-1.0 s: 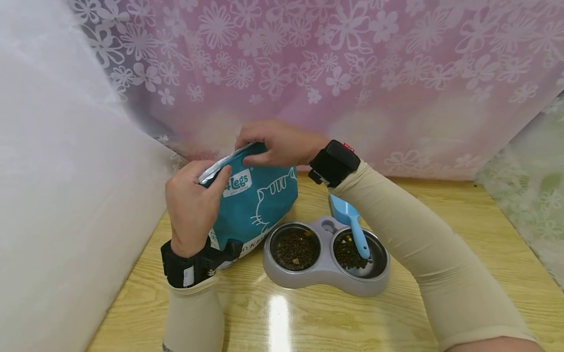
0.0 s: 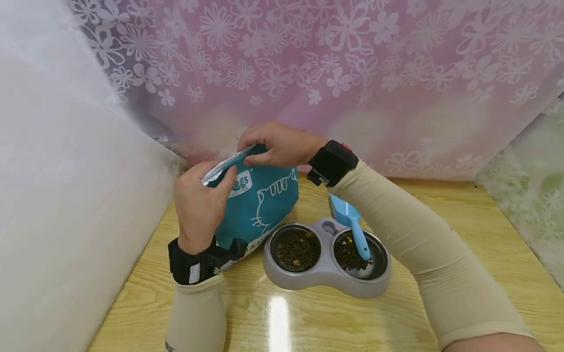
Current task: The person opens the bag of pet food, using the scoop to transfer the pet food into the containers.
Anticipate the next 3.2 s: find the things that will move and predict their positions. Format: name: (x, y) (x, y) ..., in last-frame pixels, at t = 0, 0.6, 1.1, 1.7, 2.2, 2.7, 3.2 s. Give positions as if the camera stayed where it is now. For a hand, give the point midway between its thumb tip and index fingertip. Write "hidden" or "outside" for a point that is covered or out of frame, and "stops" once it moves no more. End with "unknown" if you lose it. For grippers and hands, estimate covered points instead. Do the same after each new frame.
teal pet food bag: (253, 201) (252, 201) (251, 200) (249, 199) (247, 198) (237, 189) hidden
left hand: (235, 165) (233, 165) (232, 165) (225, 167) (219, 173) (199, 161) unknown
right hand: (245, 165) (253, 161) (273, 149) (289, 139) (290, 135) (273, 122) unknown

